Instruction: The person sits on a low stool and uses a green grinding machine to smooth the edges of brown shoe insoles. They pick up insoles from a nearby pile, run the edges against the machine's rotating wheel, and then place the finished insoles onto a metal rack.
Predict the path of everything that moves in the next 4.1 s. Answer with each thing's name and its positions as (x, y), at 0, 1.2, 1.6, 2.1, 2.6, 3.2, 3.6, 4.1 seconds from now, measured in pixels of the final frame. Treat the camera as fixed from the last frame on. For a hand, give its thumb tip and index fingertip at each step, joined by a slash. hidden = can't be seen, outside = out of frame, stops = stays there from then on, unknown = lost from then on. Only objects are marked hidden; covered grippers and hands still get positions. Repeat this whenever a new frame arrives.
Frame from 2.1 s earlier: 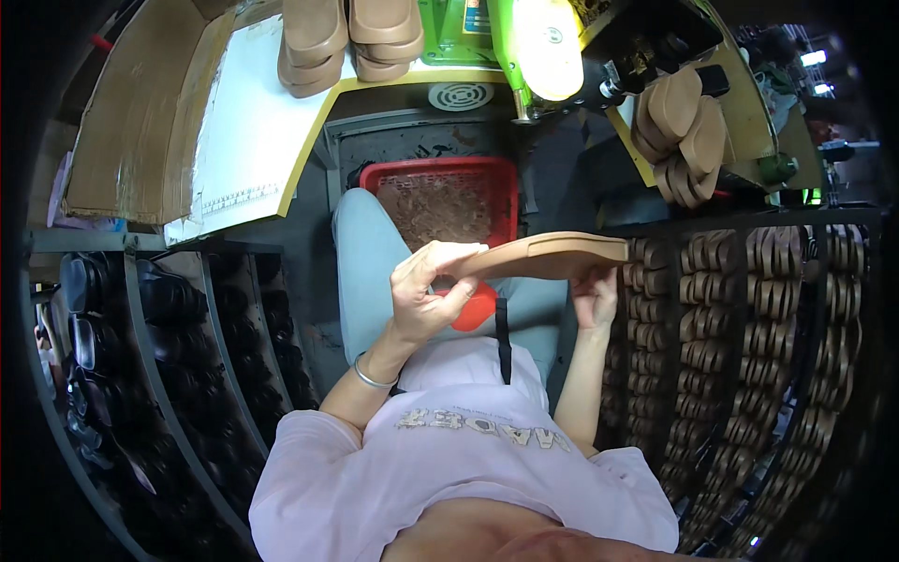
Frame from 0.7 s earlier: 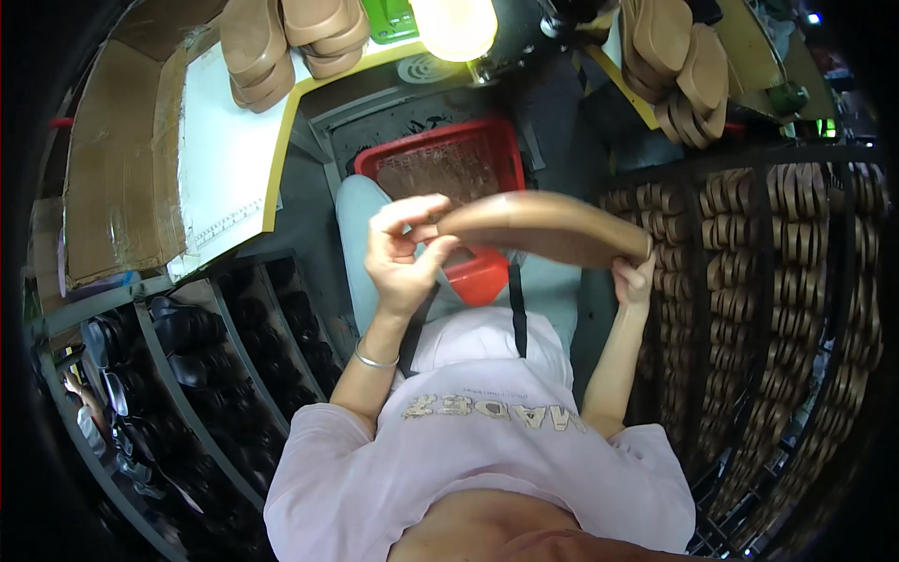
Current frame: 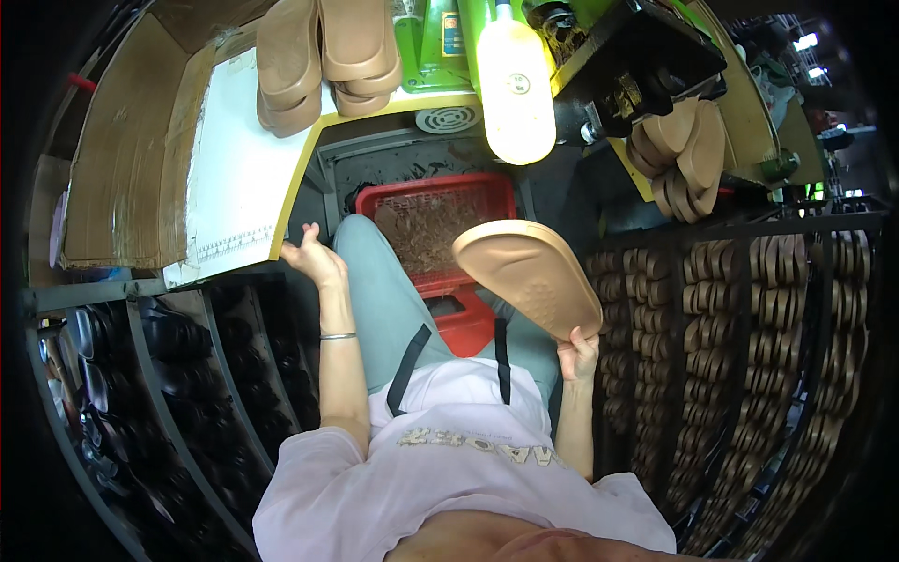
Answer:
brown shoe sole: (531, 277) (545, 249) (534, 250) (574, 242) (489, 235) (514, 262) (553, 265) (568, 140)
left hand: (312, 226)/(278, 223) (455, 209)/(464, 204) (480, 223)/(479, 207) (500, 196)/(506, 203) (410, 229)/(411, 209) (475, 256)/(478, 232) (317, 250)/(294, 242) (298, 232)/(282, 225)
right hand: (574, 328)/(582, 305) (624, 297)/(619, 272) (604, 287)/(600, 267) (658, 290)/(654, 268) (582, 248)/(581, 229) (567, 286)/(569, 268) (559, 325)/(552, 313) (576, 237)/(565, 226)

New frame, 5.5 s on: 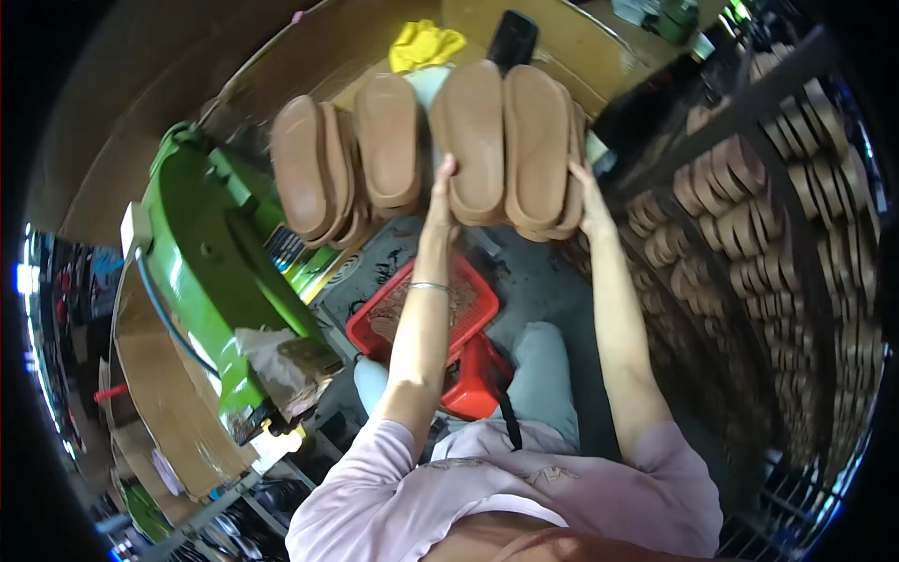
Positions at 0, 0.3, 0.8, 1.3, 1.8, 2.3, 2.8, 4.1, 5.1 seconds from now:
brown shoe sole: (389, 136) (389, 136) hidden hidden hidden hidden hidden hidden (419, 100)
double stack of brown soles: (508, 149) (559, 195) (654, 396) (700, 481) (694, 473) (681, 426) (704, 408) hidden hidden
double stack of brown soles: (346, 163) (346, 163) (346, 163) (346, 163) (346, 163) (346, 163) (346, 163) (346, 163) (372, 138)
left hand: (453, 156)/(471, 154) (464, 222)/(473, 216) (561, 397)/(558, 360) (676, 452)/(666, 427) (681, 455)/(675, 441) (661, 410)/(655, 396) (691, 370)/(683, 361) (478, 366)/(472, 363) (341, 177)/(345, 177)
right hand: (575, 158)/(573, 153) (593, 230)/(588, 213) (630, 430)/(630, 406) (644, 508)/(637, 493) (654, 494)/(643, 487) (662, 447)/(657, 441) (703, 392)/(702, 388) (690, 423)/(684, 419) (444, 132)/(443, 139)

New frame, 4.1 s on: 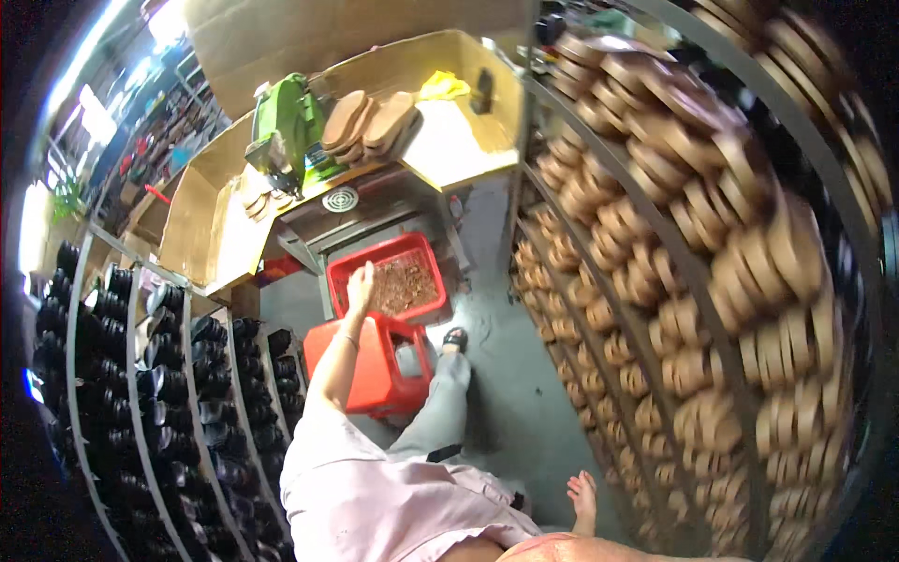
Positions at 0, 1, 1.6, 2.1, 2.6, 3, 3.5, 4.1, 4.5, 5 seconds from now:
brown shoe sole: hidden (403, 105) (442, 158) (559, 441) outside (581, 546) (596, 526) (602, 532) (626, 525) hidden
double stack of brown soles: (368, 125) (383, 120) (420, 169) (532, 422) (570, 545) (579, 524) (597, 505) (601, 516) (623, 514) (621, 504)
left hand: (376, 262)/(378, 271) (361, 135)/(366, 141) (397, 203)/(408, 202) (475, 413)/(493, 411) (538, 530)/(543, 529) (547, 517)/(551, 517) (565, 505)/(575, 502) (569, 514)/(575, 514) (624, 496)/(628, 496) (634, 479)/(635, 482)
right hand: (583, 473)/(581, 472) (422, 128)/(427, 138) (451, 206)/(468, 201) (512, 474)/(524, 463) outside (550, 557)/(555, 555) (559, 534)/(571, 533) (572, 541)/(581, 537) (618, 525)/(621, 519) (629, 522)/(631, 517)

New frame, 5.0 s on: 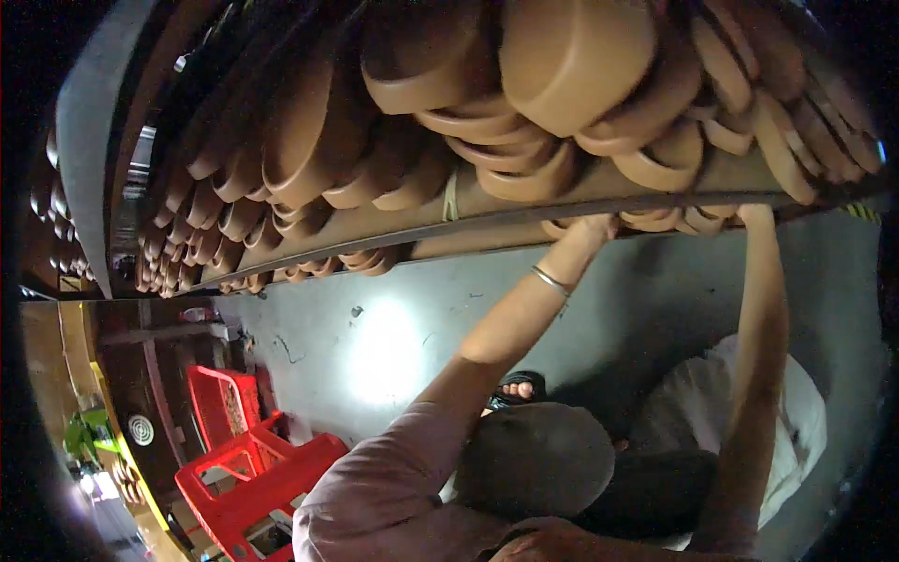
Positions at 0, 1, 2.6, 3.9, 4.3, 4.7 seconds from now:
small stack of brown soles: hidden hidden hidden (137, 513) (137, 512) (151, 550)
small stack of brown soles: hidden hidden hidden (127, 491) (131, 491) (159, 527)
left hand: (607, 163)/(628, 160) (527, 163)/(560, 176) outside (144, 507)/(158, 506) (151, 514)/(158, 507) (169, 553)/(176, 545)
right hand: (736, 205)/(724, 192) (645, 126)/(666, 128) unknown

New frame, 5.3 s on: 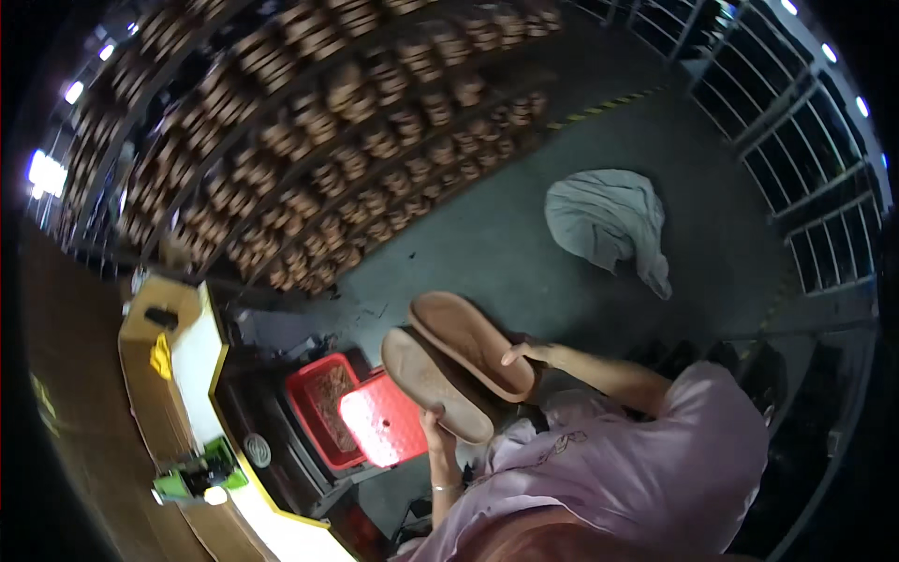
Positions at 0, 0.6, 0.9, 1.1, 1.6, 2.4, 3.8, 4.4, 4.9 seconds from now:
small stack of brown soles: (435, 386) (534, 196) (551, 144) (559, 135) (570, 147) hidden hidden hidden hidden
small stack of brown soles: (472, 344) (617, 207) (664, 180) (667, 151) (608, 112) (528, 119) (517, 124) stops
left hand: (441, 410)/(441, 394) (520, 194)/(527, 196) (542, 135)/(547, 147) (552, 123)/(555, 138) (566, 138)/(565, 152) (526, 143)/(516, 147) (528, 155)/(513, 158) (563, 31)/(550, 31) (559, 31)/(551, 32)
right hand: (509, 360)/(502, 353) (633, 229)/(619, 230) (676, 199)/(667, 201) (678, 167)/(671, 168) (618, 115)/(613, 122) (544, 120)/(538, 121) (539, 129)/(550, 134) (676, 208)/(677, 211) (611, 81)/(609, 82)

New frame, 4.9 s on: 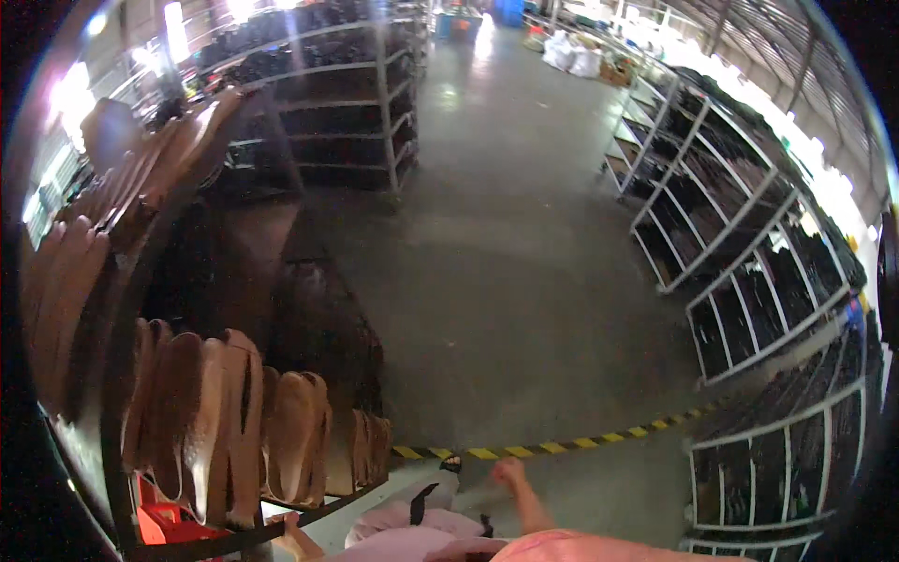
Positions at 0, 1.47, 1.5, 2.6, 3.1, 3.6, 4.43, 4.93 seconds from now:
metal rack of brown soles: (197, 351) (237, 357) (227, 328) (284, 337) (221, 327) (248, 361) (315, 290) (384, 332)
left hand: (315, 461)/(303, 454) (167, 475)/(160, 488) (162, 466)/(155, 480) outside (206, 546)/(224, 561) outside outside outside
right hand: (505, 462)/(506, 460) (265, 114)/(270, 126) (270, 104)/(275, 117) (266, 107)/(270, 121) (255, 100)/(266, 110) (269, 72)/(272, 91) (322, 42)/(317, 58) (296, 92)/(302, 88)

